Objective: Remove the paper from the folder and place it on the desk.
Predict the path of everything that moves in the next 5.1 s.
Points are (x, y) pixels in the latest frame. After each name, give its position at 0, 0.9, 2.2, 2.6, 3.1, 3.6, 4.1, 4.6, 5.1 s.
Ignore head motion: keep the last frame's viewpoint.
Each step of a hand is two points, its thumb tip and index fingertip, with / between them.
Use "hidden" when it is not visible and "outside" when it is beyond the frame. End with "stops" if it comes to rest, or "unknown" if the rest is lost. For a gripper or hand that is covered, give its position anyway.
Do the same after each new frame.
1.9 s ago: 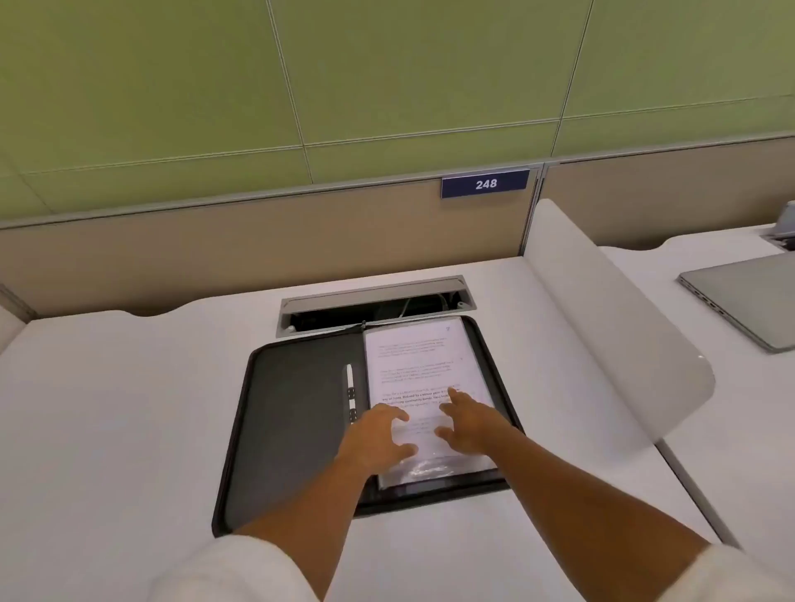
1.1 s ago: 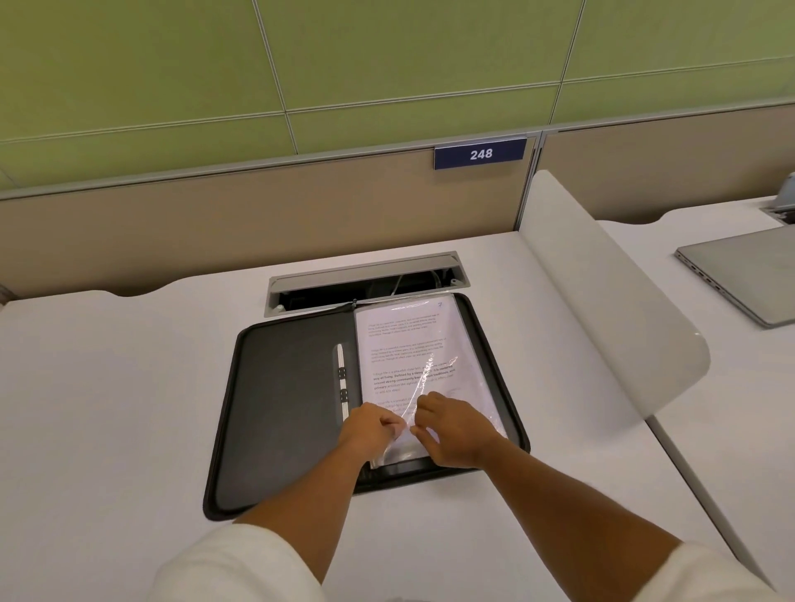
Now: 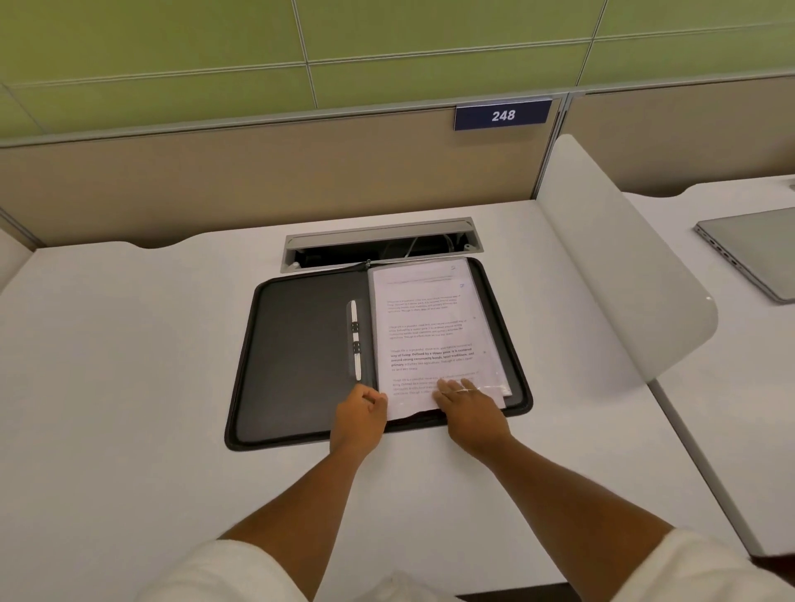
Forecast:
printed paper sheet: (434, 335) (446, 415) (457, 501) (401, 426) (277, 367) (181, 364) (150, 371) (147, 375) (148, 378)
left hand: (379, 393)/(377, 403) (397, 445)/(384, 433) (399, 462)/(400, 444) (345, 412)/(342, 405) (228, 384)/(237, 377) (123, 368)/(139, 375) (86, 378)/(99, 377) (155, 368)/(133, 360) (164, 378)/(143, 360)
right hand: (458, 420)/(442, 400) (492, 392)/(519, 398) (499, 462)/(495, 444) (430, 383)/(427, 372) (313, 334)/(319, 330) (234, 349)/(232, 343) (204, 351)/(203, 351) (198, 362)/(206, 345) (202, 364)/(204, 346)

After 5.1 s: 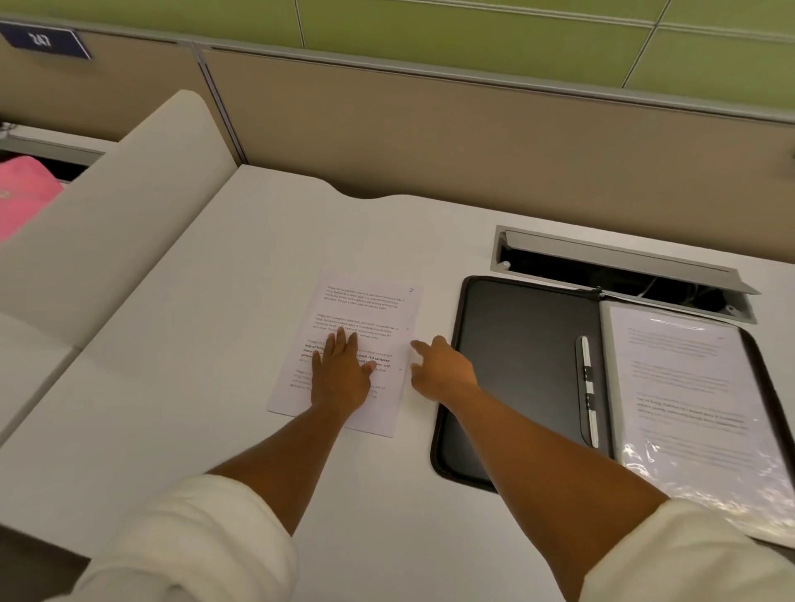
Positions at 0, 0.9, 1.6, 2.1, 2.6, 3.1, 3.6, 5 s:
printed paper sheet: (689, 403) (689, 403) (689, 403) (689, 403) (689, 403) (689, 403) (692, 406) (686, 469)
clear plastic sleeve: (691, 408) (691, 408) (691, 418) (641, 399) (551, 390) stops
clear plastic sleeve: hidden hidden hidden hidden (758, 447) (758, 447) (746, 441) (701, 415)
left hand: (371, 358)/(349, 328) (557, 419)/(536, 378) (596, 480)/(576, 437) (621, 485)/(600, 456) (678, 515)/(670, 505) (680, 507)/(648, 477) (650, 476)/(659, 487) (651, 540)/(643, 547)
right hand: (417, 360)/(415, 335) (628, 448)/(636, 423) (707, 503)/(767, 509) (706, 474)/(704, 448) (685, 469)/(675, 449) (730, 537)/(713, 519) (719, 559)/(703, 534) (722, 589)/(719, 579)

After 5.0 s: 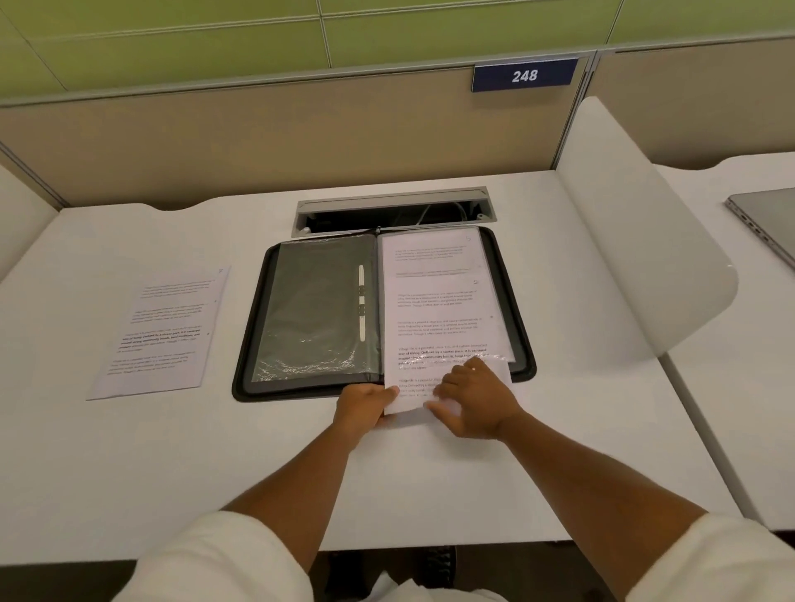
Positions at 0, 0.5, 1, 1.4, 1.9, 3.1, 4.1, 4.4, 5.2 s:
printed paper sheet: (443, 339) (450, 381) (461, 427) (454, 453) (445, 436) (212, 322) (159, 329) stops
left hand: (396, 390)/(396, 398) (401, 431)/(396, 435) (401, 409)/(398, 415) (403, 407)/(399, 406) (387, 401)/(389, 392) (150, 323)/(167, 324) (96, 325)/(98, 324) (143, 311)/(154, 306) (311, 310)/(316, 311)
right hand: (431, 400)/(440, 398) (494, 371)/(519, 366) (490, 384)/(503, 387) (488, 400)/(498, 395) (479, 389)/(477, 374) (257, 299)/(264, 296) (211, 312)/(210, 305) (233, 301)/(235, 295) (381, 313)/(397, 303)

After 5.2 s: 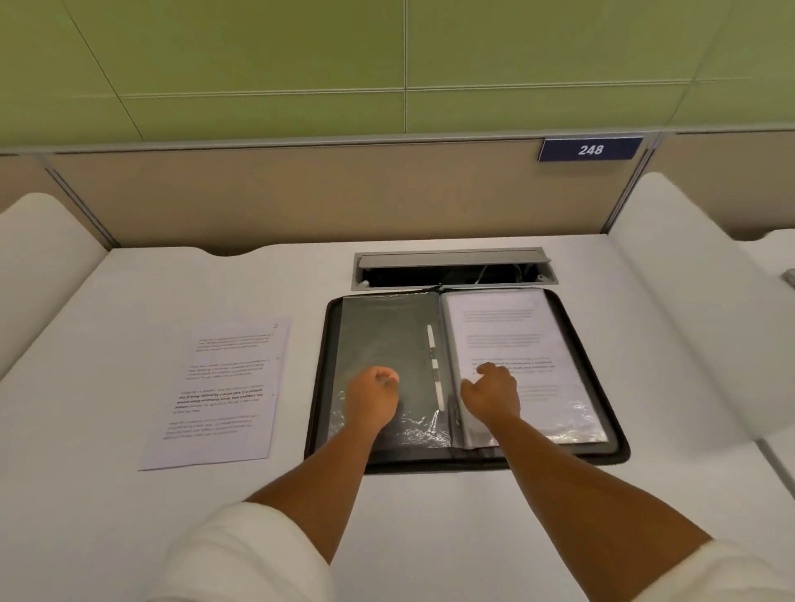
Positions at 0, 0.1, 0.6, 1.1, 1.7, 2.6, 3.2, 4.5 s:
printed paper sheet: (518, 360) (518, 360) (518, 360) (518, 360) (518, 360) (509, 357) (517, 376) (523, 500)
clear plastic sleeve: (519, 365) (519, 365) (517, 364) (393, 367) stops
left hand: (392, 376)/(395, 376) (408, 379)/(403, 376) (424, 390)/(412, 397) (464, 405)/(425, 362) (508, 428)/(496, 409) (478, 406)/(481, 398) (459, 432)/(462, 455) (496, 492)/(481, 497)
right hand: (466, 382)/(479, 371) (487, 387)/(506, 378) (518, 416)/(554, 397) (481, 383)/(473, 369) (531, 415)/(519, 405) (508, 441)/(510, 405) (543, 465)/(527, 444) (590, 481)/(592, 484)

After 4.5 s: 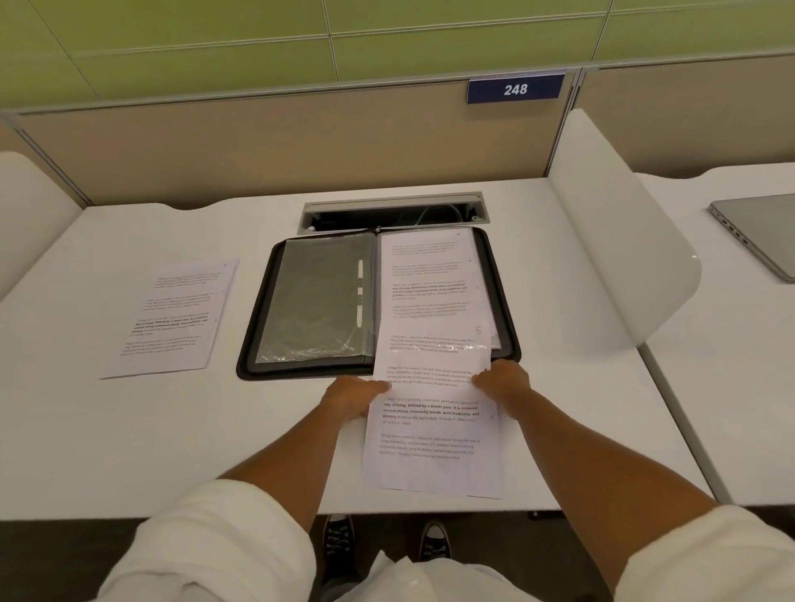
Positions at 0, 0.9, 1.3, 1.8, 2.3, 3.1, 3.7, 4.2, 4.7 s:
printed paper sheet: (432, 405) (451, 451) (418, 410) (335, 347) (258, 321) (180, 315) (176, 317) stops
left hand: (390, 386)/(382, 394) (382, 407)/(376, 406) (353, 375)/(355, 373) (295, 344)/(299, 339) (214, 328)/(219, 322) (119, 311)/(126, 314) (111, 317)/(116, 310) (191, 305)/(200, 295) (282, 305)/(291, 301)
right hand: (478, 379)/(481, 382) (476, 404)/(486, 392) (442, 366)/(446, 355) (363, 309)/(372, 301) (292, 319)/(291, 309) (214, 299)/(215, 298) (211, 311)/(220, 306) (267, 301)/(269, 298) (369, 309)/(383, 302)

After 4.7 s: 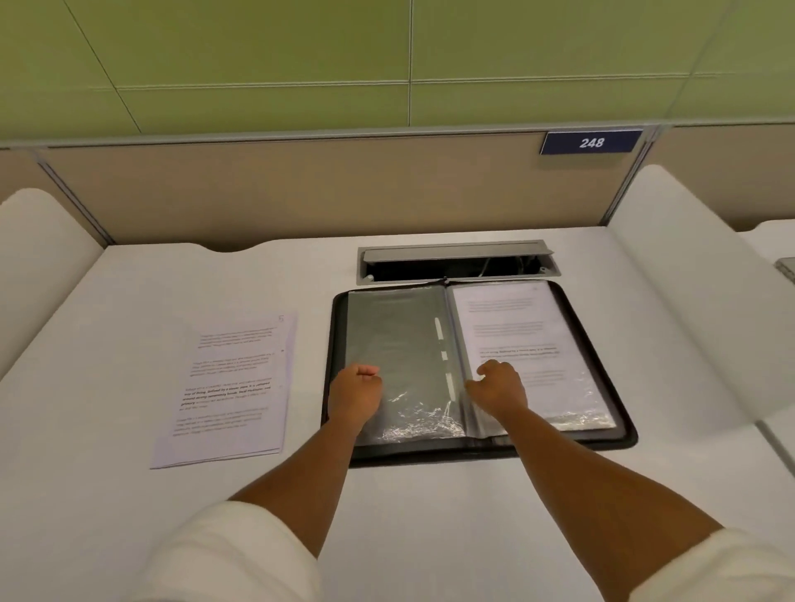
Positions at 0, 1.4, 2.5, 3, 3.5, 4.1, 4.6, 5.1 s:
printed paper sheet: (525, 350) (525, 350) (527, 349) (526, 349) (527, 352) (525, 356) (538, 424) (542, 463)
clear plastic sleeve: (527, 355) (433, 340) (408, 364) stops
left hand: (371, 378)/(378, 371) (511, 434)/(519, 414) (499, 401)/(508, 404) (497, 410)/(494, 408) (502, 429)/(492, 418) (497, 461)/(493, 482) (504, 462)/(500, 468) (524, 516)/(519, 514)
right hand: (469, 382)/(478, 371) (528, 364)/(526, 367) (543, 444)/(537, 437) (515, 446)/(523, 389) (532, 436)/(525, 406) (557, 435)/(533, 407) (563, 521)/(547, 492) (612, 433)/(628, 431)

